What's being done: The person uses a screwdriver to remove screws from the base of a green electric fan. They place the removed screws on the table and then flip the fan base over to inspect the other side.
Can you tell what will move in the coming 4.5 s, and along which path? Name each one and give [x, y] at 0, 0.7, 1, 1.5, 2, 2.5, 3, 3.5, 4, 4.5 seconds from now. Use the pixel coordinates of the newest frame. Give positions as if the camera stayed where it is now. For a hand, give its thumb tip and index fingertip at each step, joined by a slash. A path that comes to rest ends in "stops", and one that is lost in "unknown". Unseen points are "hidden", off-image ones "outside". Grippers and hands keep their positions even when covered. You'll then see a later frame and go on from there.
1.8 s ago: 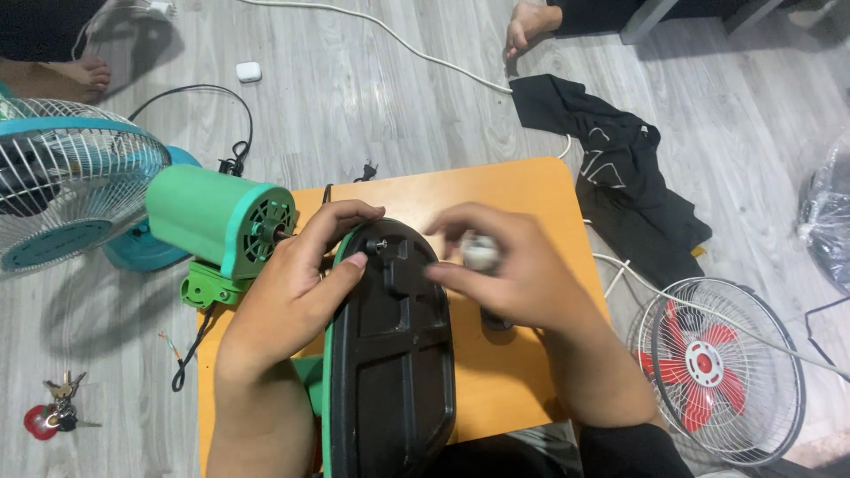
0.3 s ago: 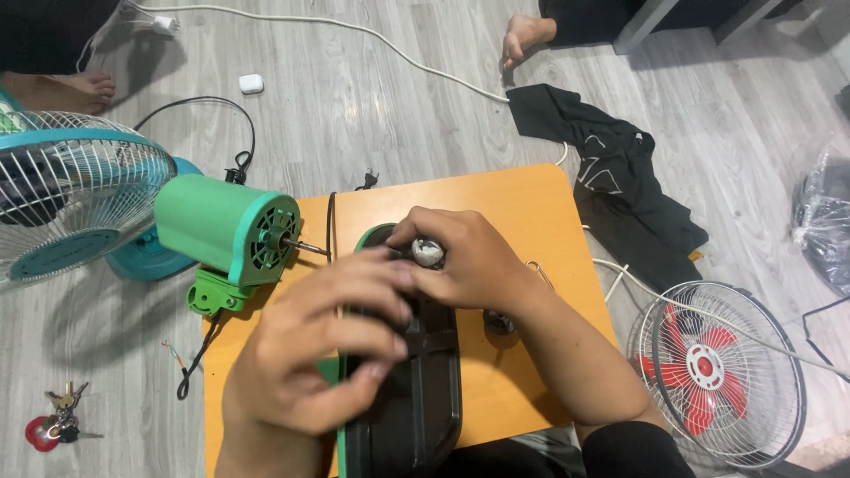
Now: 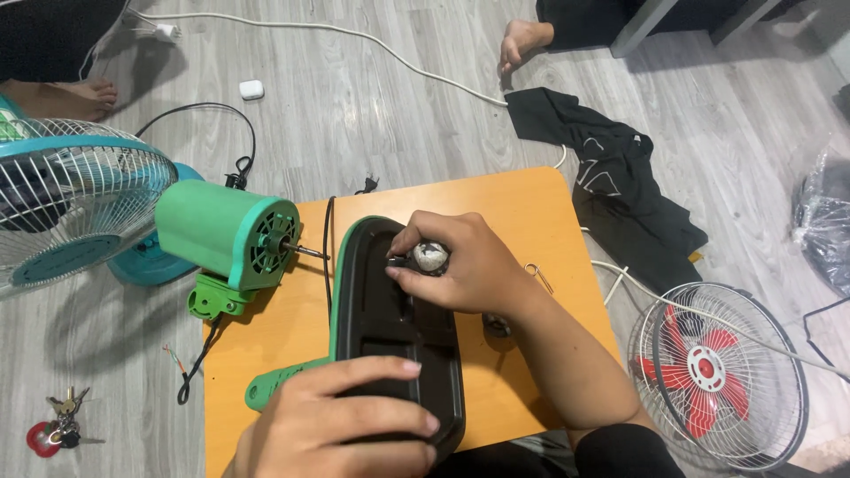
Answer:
green fan base with black underside: [393, 340] [410, 359] [410, 359] [403, 348] [397, 359] [381, 390] [327, 384] [338, 400] [334, 389] [345, 462]
red and white screwdriver: [429, 258] [554, 266] [535, 265] [552, 265] [659, 317] [621, 321] [563, 375] [346, 327] [351, 276] [420, 360]
screw with round rubber foot: [396, 262] [526, 263] [524, 268] [521, 275] stops
left hand: [415, 470]/[425, 457] outside/[451, 477] outside [371, 261]/[373, 210] [353, 291]/[375, 225] [332, 387]/[331, 323] [277, 431]/[269, 364] [277, 384]/[263, 305] [239, 365]/[271, 344] [251, 462]/[203, 343]
right hand: [400, 274]/[408, 261] [521, 275]/[531, 267] [518, 278]/[527, 268] [526, 271]/[540, 256] [678, 290]/[747, 235] [682, 305]/[719, 264] [546, 342]/[552, 292] [330, 376]/[262, 282] [328, 330]/[303, 267] [379, 388]/[361, 352]

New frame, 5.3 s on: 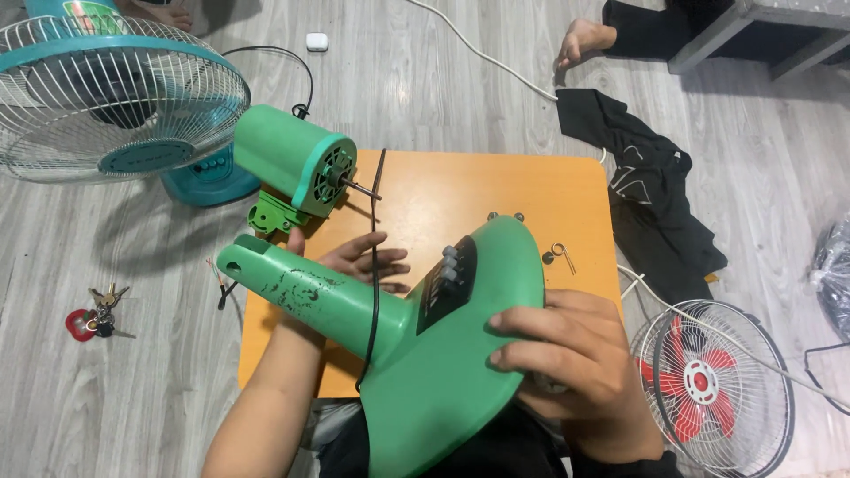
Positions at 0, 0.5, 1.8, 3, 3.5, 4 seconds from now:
green fan base with black underside: [432, 348] [482, 363] [495, 332] [453, 382] [410, 371] [391, 339]
red and white screwdriver: [549, 384] [609, 430] [606, 402] [604, 410] [521, 352] [466, 240]
black power cord with plug: [373, 219] [432, 239] [403, 139] hidden hidden [124, 409]
left hand: [296, 229]/[383, 236] [441, 261]/[474, 237] [412, 126]/[428, 92] unknown
right hand: [482, 365]/[495, 354] [542, 397]/[553, 392] [558, 367]/[571, 359] [547, 400]/[564, 387] [474, 363]/[475, 339] [431, 273]/[422, 232]

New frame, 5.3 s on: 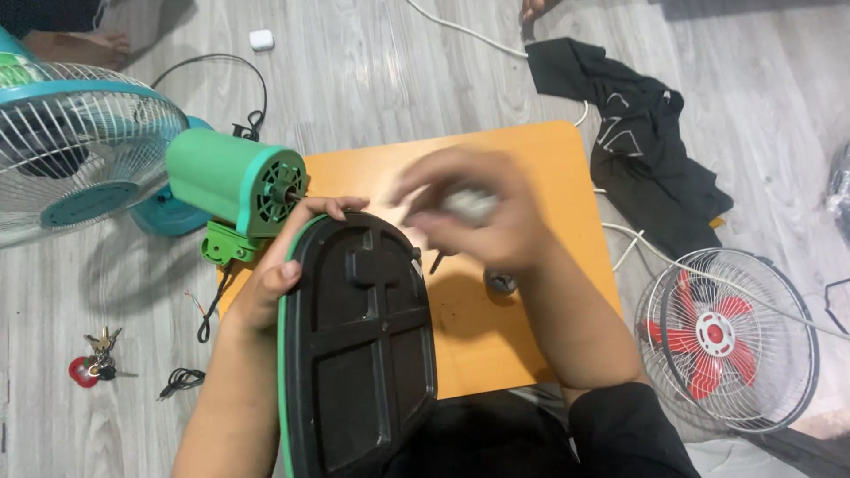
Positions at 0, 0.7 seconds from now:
green fan base with black underside: [356, 345] [339, 321]
red and white screwdriver: [461, 212] [527, 203]
left hand: [294, 270]/[345, 208] [269, 188]/[348, 201]
right hand: [412, 219]/[402, 183] [600, 136]/[586, 149]

